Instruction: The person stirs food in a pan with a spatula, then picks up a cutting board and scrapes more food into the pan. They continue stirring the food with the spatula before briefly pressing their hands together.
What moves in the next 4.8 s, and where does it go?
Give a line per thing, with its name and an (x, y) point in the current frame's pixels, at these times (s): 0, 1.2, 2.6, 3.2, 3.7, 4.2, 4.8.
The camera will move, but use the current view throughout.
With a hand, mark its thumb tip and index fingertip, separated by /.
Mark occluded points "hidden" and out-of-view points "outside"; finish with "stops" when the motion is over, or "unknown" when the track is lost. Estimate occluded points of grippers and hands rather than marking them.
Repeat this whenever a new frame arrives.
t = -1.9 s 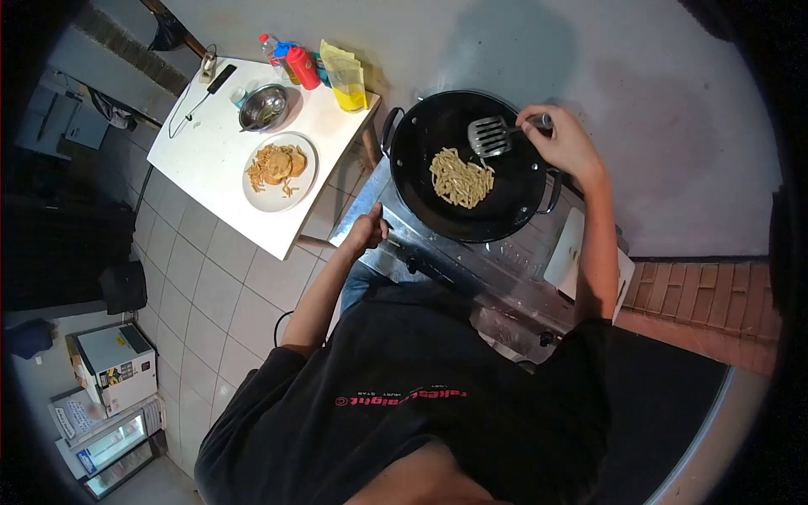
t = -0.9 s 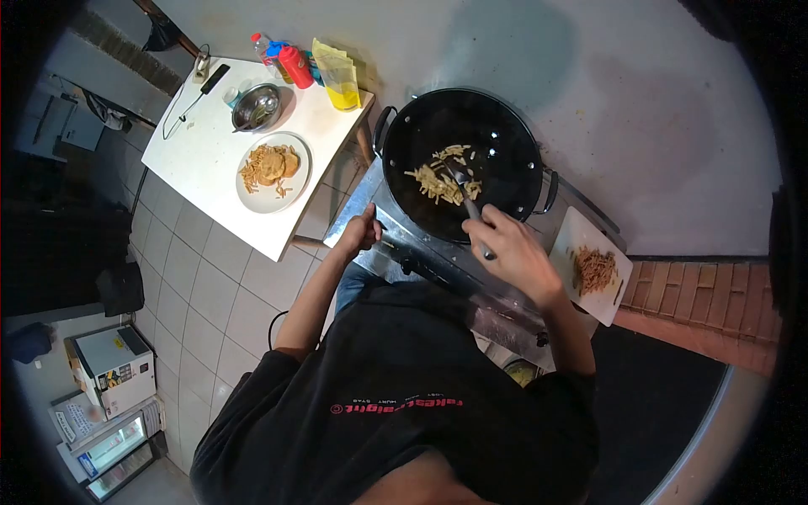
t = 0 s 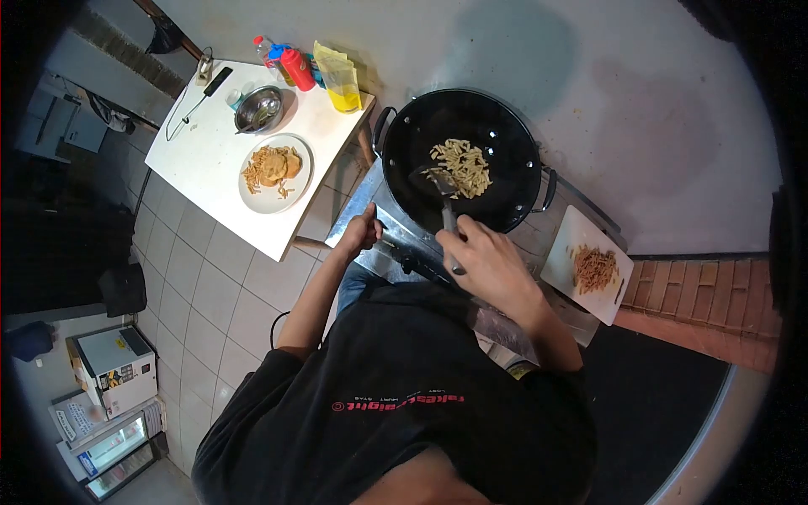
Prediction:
slotted metal spatula with grey handle: (447, 205) (438, 184) (516, 149) (471, 163) (453, 202) (441, 206) (448, 206)
pile of pale yellow food strips: (462, 168) (458, 168) (458, 168) (432, 168) (454, 179) (451, 173) (457, 172)
right hand: (454, 262)/(447, 235) (444, 213)/(447, 206) (533, 145)/(533, 144) (492, 164)/(485, 174) (456, 260)/(449, 237) (445, 262)/(438, 243) (444, 264)/(438, 241)

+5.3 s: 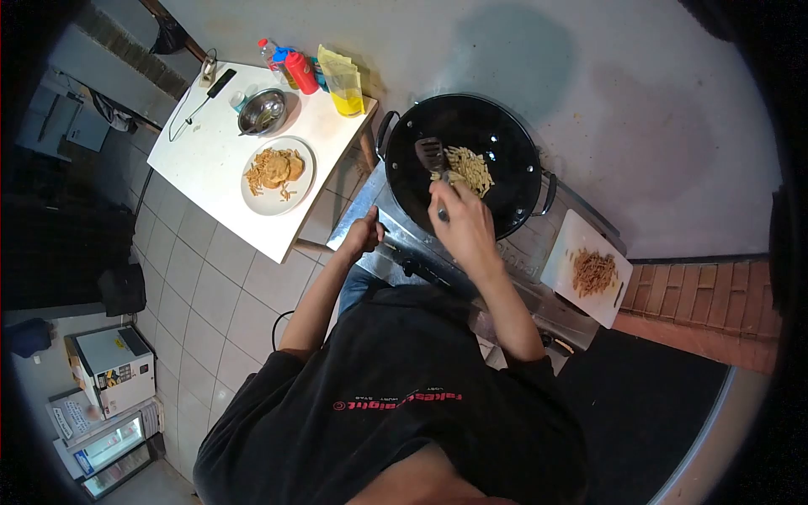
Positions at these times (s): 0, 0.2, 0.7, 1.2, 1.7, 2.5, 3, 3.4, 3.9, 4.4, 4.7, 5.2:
slotted metal spatula with grey handle: (438, 170) (475, 157) (522, 165) (473, 165) (460, 192) (523, 164) (469, 164) (460, 197) (459, 193) (508, 170) (468, 159) (451, 199)
pile of pale yellow food strips: (466, 170) (466, 170) (466, 170) (437, 170) (459, 178) (460, 176) (433, 172) (460, 183) (461, 177) (454, 181) (429, 172) (464, 178)
right hand: (435, 203)/(438, 194) (483, 168)/(484, 164) (538, 140)/(540, 146) (495, 165)/(488, 172) (471, 248)/(462, 228) (537, 141)/(538, 146) (493, 162)/(486, 173) (458, 247)/(456, 227) (458, 228)/(460, 213) (527, 135)/(531, 145) (498, 148)/(492, 158) (450, 252)/(447, 235)

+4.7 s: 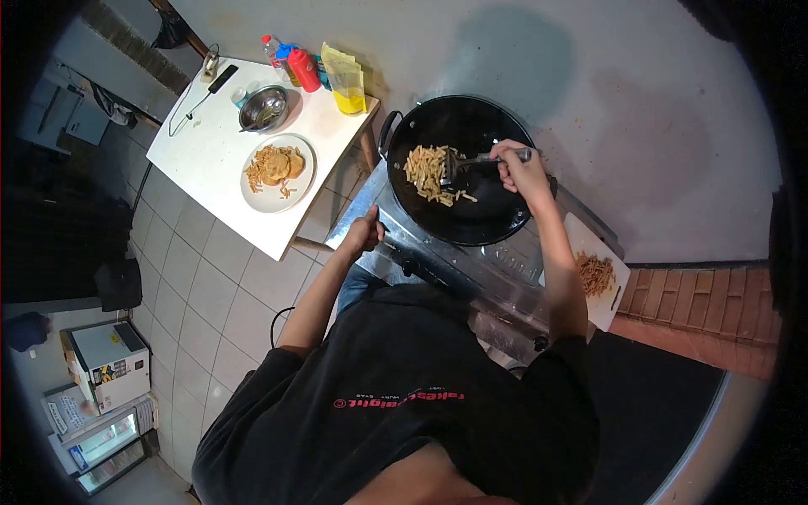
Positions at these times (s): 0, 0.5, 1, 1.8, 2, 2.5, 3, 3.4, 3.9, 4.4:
slotted metal spatula with grey handle: (471, 160) (454, 200) (502, 179) (466, 176) (470, 172) (518, 149) (468, 176) (486, 175) (511, 165) (462, 174)
pile of pale yellow food strips: (432, 173) (467, 179) (453, 176) (440, 173) (454, 178) (450, 177) (439, 178) (457, 184) (456, 183) (430, 172)
right hand: (500, 151)/(494, 160) (452, 253)/(450, 236) (509, 165)/(512, 168) (471, 193)/(469, 187) (475, 211)/(476, 202) (537, 135)/(538, 140) (488, 184)/(486, 185) (495, 203)/(497, 197) (531, 137)/(533, 147) (478, 187)/(477, 188)

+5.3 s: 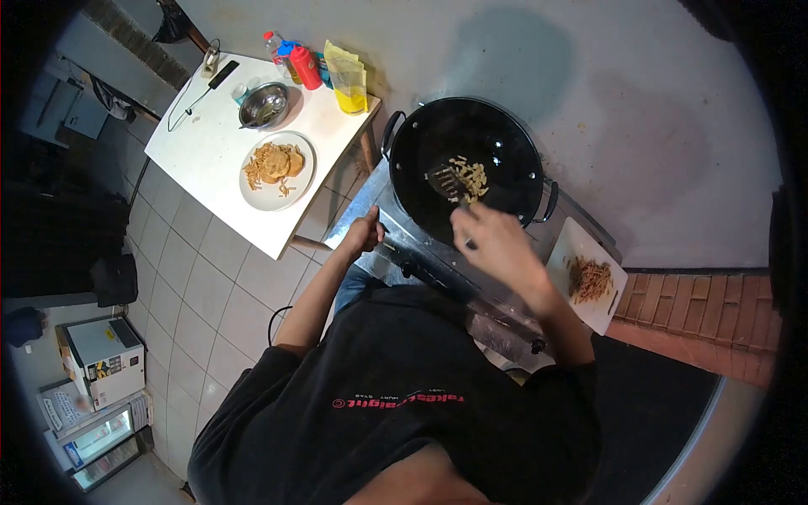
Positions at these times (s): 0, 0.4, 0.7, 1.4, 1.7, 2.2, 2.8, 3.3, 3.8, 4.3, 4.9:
slotted metal spatula with grey handle: (460, 199) (527, 171) (490, 175) (467, 191) (514, 163) (484, 171) (460, 200) (518, 162) (486, 175) (463, 200) (456, 209)
pile of pale yellow food strips: (465, 179) (463, 181) (451, 181) (465, 181) (459, 181) (445, 181) (462, 184) (457, 182) (444, 177) (445, 181) (455, 178)
right hand: (462, 237)/(463, 226) (545, 152)/(544, 158) (520, 160)/(514, 167) (471, 232)/(470, 226) (530, 156)/(528, 158) (512, 157)/(508, 166) (462, 252)/(464, 240) (534, 148)/(534, 152) (516, 161)/(511, 168) (470, 234)/(469, 228) (460, 268)/(458, 252)

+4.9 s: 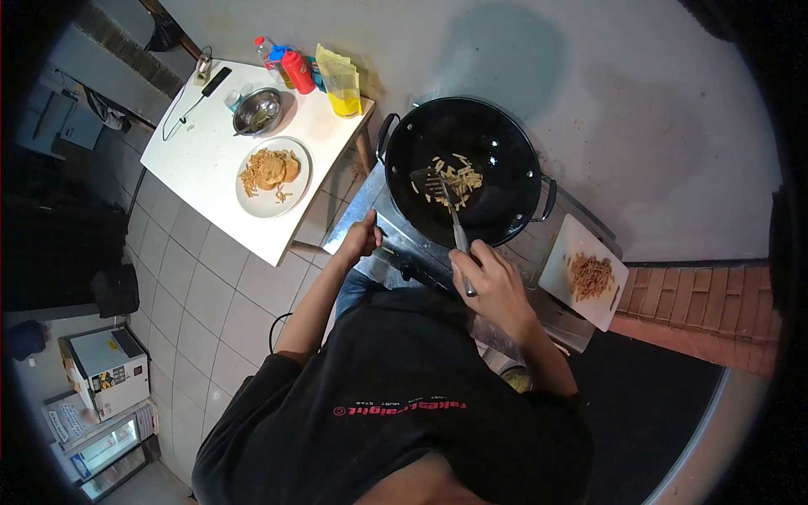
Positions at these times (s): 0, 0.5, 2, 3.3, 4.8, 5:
slotted metal spatula with grey handle: (453, 212) (490, 184) (466, 203) (476, 203) (486, 209) (485, 211)
left hand: (370, 209)/(376, 242) (370, 209)/(376, 242) (371, 209)/(376, 242) (370, 208)/(376, 242) (368, 213)/(375, 237) (376, 226)/(373, 238)
right hand: (459, 271)/(456, 256) (495, 214)/(495, 210) (471, 247)/(473, 240) (480, 226)/(480, 226) (490, 245)/(488, 243) (491, 250)/(492, 241)

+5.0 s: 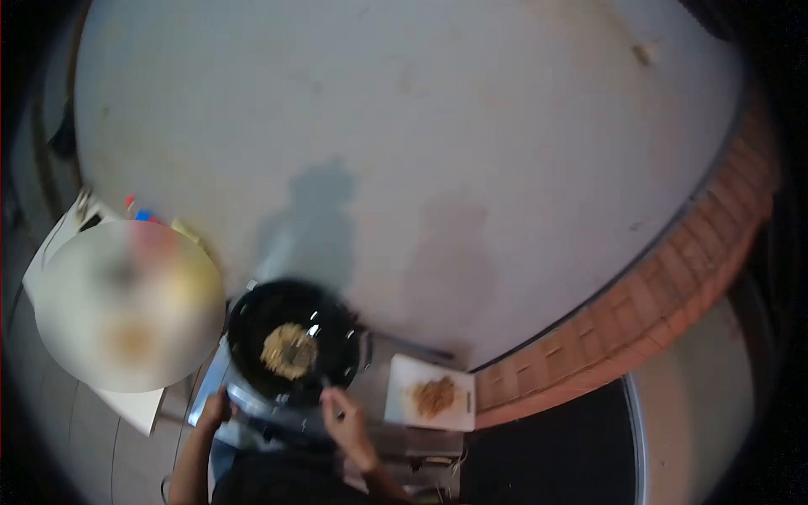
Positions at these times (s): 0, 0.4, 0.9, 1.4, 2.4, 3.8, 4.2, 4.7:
slotted metal spatula with grey handle: (316, 371) (339, 370) (345, 344) (334, 332) (314, 359) (301, 363) (330, 320) (304, 334)
left hand: (234, 395)/(234, 406) (233, 398)/(231, 406) (226, 379)/(236, 408) stops
right hand: (328, 399)/(328, 393) (355, 392)/(356, 389) (363, 336)/(366, 346) (342, 302)/(351, 317) (318, 395)/(319, 390) (311, 398)/(317, 393) (339, 307)/(345, 314) (325, 309)/(331, 321)

